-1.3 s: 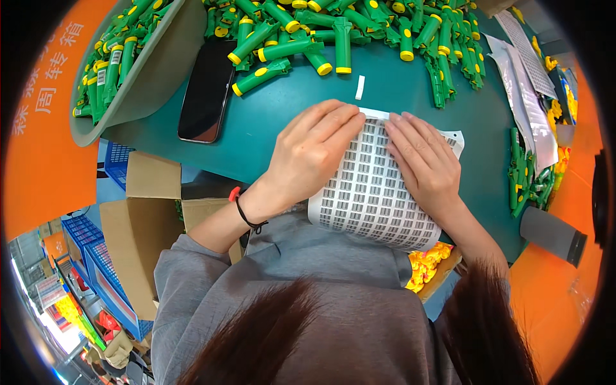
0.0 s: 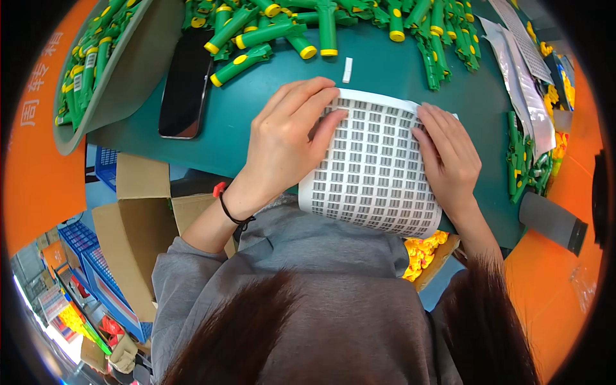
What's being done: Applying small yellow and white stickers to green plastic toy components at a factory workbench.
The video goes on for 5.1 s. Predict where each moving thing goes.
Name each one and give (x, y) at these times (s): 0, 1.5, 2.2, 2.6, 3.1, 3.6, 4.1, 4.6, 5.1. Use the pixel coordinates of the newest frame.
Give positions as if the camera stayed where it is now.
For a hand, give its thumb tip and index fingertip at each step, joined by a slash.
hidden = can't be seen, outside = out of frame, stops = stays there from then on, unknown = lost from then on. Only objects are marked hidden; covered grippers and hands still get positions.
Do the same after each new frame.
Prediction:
white barcode sticker sheet: (373, 166) (380, 166) (391, 178) (401, 173) (405, 176) (396, 181) (386, 171) stops
green toy tube with yellow cap: hidden hidden (479, 37) (479, 37) (485, 48) (481, 87) (467, 78) (433, 66) (443, 78)
left hand: (336, 113)/(333, 94) (329, 106)/(313, 84) (410, 136)/(424, 110) (421, 131)/(428, 113) (428, 130)/(434, 115) (427, 136)/(433, 129) (438, 97)/(432, 58) (415, 91)/(402, 29) (436, 101)/outside
right hand: (420, 130)/(422, 110) (440, 132)/(458, 118) (439, 145)/(446, 128) (448, 123)/(450, 111) (486, 72)/(493, 66) (488, 94)/(479, 74) (478, 91)/(476, 63) (446, 79)/(430, 66) (439, 95)/(425, 61)

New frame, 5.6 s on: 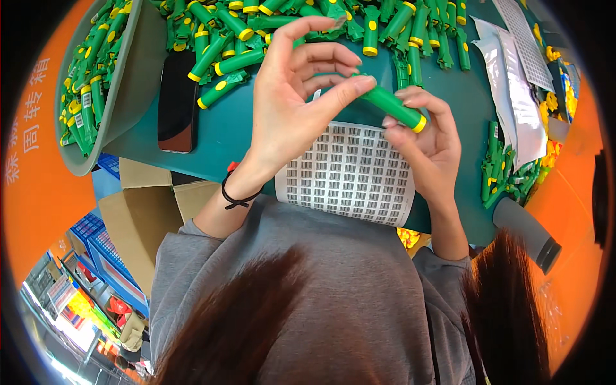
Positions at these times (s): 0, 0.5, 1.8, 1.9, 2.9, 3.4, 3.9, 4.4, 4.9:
white barcode sticker sheet: (346, 173) (346, 173) (346, 173) (346, 173) (361, 182) (353, 183) (357, 186) (362, 177) (358, 185)
green toy tube with yellow cap: (390, 103) (384, 119) (373, 121) (365, 115) hidden hidden hidden hidden hidden
green toy tube with yellow cap: (415, 65) (415, 65) (415, 65) (415, 65) (415, 65) (442, 77) (445, 104) (469, 109) (403, 132)
left hand: (365, 88)/(336, 25) (383, 114)/(381, 107) (394, 114)/(378, 132) (374, 102)/(366, 118) (386, 140)/(385, 131) (388, 134)/(386, 126) (385, 143)/(390, 139) (385, 129)/(390, 122) (396, 130)/(397, 120)
right hand: (389, 136)/(401, 93) (389, 135)/(396, 100) (383, 142)/(394, 101) (389, 138)/(402, 97) (421, 109)/(421, 106) (443, 79)/(442, 68) (453, 109)/(453, 88) (468, 121)/(478, 100) (409, 136)/(420, 104)

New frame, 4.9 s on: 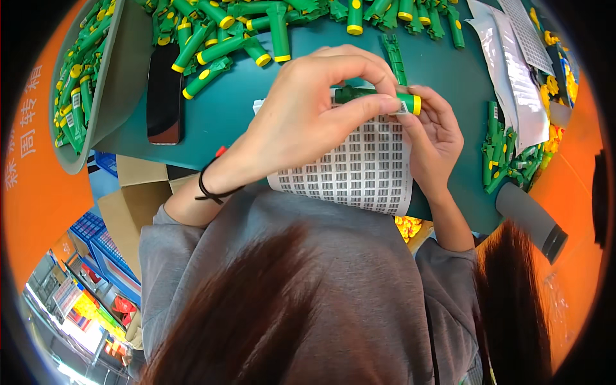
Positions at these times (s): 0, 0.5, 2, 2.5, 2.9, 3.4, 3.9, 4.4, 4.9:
white barcode sticker sheet: (346, 164) (346, 164) (335, 150) (343, 159) (350, 153) (342, 152) (347, 166) stops
green toy tube with yellow cap: (383, 100) (382, 120) (46, 136) hidden hidden hidden hidden hidden hidden
green toy tube without cap: (456, 27) (456, 27) (456, 27) (456, 27) (456, 27) (407, 68) (385, 96) (403, 102) (386, 100)
left hand: (382, 106)/(383, 95) (379, 112)/(374, 104) (176, 58)/(167, 42) (355, 111)/(358, 102) (361, 118)/(363, 107) (348, 92)/(349, 68) (379, 109)/(375, 57) (392, 124)/(367, 34) (382, 95)/(382, 85)
right hand: (400, 114)/(410, 81) (392, 131)/(400, 95) (402, 114)/(407, 89) (403, 117)/(404, 99) (453, 25)/(466, 19) (414, 81)/(412, 55) (380, 117)/(392, 65) (410, 109)/(419, 81) (401, 120)/(414, 84)

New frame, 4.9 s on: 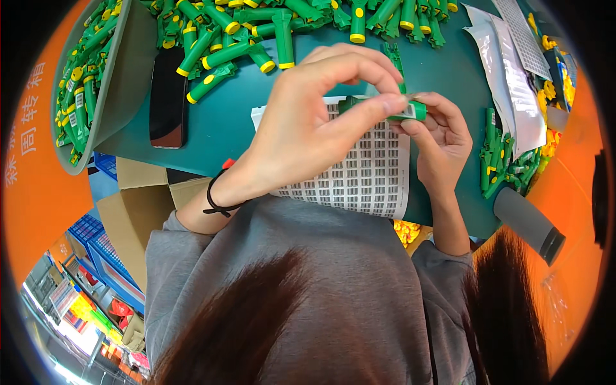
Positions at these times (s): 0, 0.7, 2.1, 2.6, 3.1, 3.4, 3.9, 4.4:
white barcode sticker sheet: (348, 171) (348, 171) (339, 162) (334, 163) (336, 157) (342, 150) (345, 162) (345, 162)
green toy tube with yellow cap: (435, 33) (435, 33) (435, 33) (435, 33) (435, 33) (433, 32) (419, 91) (398, 100)
left hand: (385, 104)/(386, 95) (392, 109)/(388, 99) (339, 120)/(342, 109) (343, 115)/(344, 106) (345, 104)/(342, 94) (341, 94)/(336, 86) (387, 118)/(367, 36) (367, 84)/(362, 62)
right hand: (403, 128)/(416, 93) (398, 130)/(413, 96) (387, 119)/(387, 101) (366, 124)/(366, 109) (373, 109)/(372, 100) (436, 32)/(449, 24) (406, 97)/(404, 77) (407, 120)/(413, 86)

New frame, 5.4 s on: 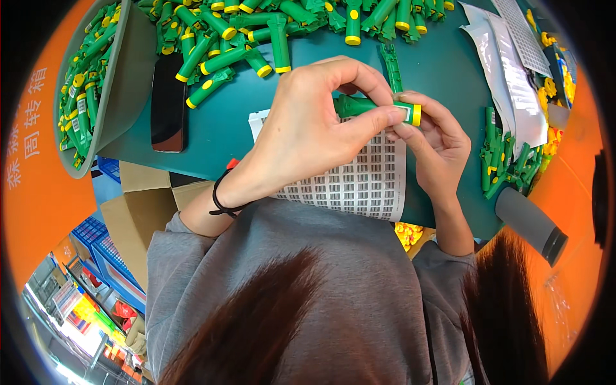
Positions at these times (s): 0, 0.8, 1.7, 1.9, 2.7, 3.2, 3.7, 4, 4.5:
white barcode sticker sheet: (346, 178) (346, 178) (338, 165) (339, 165) (336, 159) (336, 158) (356, 189) stops
green toy tube with yellow cap: hidden hidden hidden hidden (402, 48) (414, 64) (376, 115) (381, 123) (381, 125)
left hand: (389, 115)/(380, 103) (392, 97)/(380, 87) (322, 126)/(321, 110) (321, 125)/(322, 113) (311, 114)/(305, 105) (307, 108)/(299, 100) (376, 115)/(374, 104) (383, 124)/(379, 113) (387, 124)/(382, 113)
right hand: (396, 128)/(399, 91) (394, 127)/(400, 91) (386, 114)/(387, 98) (388, 114)/(389, 99) (423, 49)/(412, 29) (425, 79)/(425, 59) (400, 131)/(410, 100) (397, 144)/(411, 110) (397, 145)/(409, 113)

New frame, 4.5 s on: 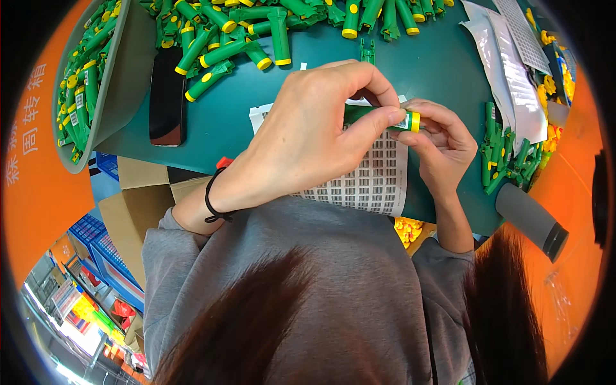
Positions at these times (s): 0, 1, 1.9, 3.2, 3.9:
white barcode sticker sheet: (358, 181) (334, 158) (343, 158) (350, 171) (327, 159)
green toy tube with yellow cap: (406, 16) (406, 16) (409, 13) (378, 108) hidden
left hand: (388, 115)/(383, 105) (300, 118)/(299, 95) (304, 117)/(305, 108) (375, 108)/(367, 97) (101, 40)/(113, 41)
right hand: (398, 138)/(410, 105) (401, 115)/(400, 100) (415, 33)/(427, 25) (390, 131)/(401, 92) (388, 121)/(390, 90)

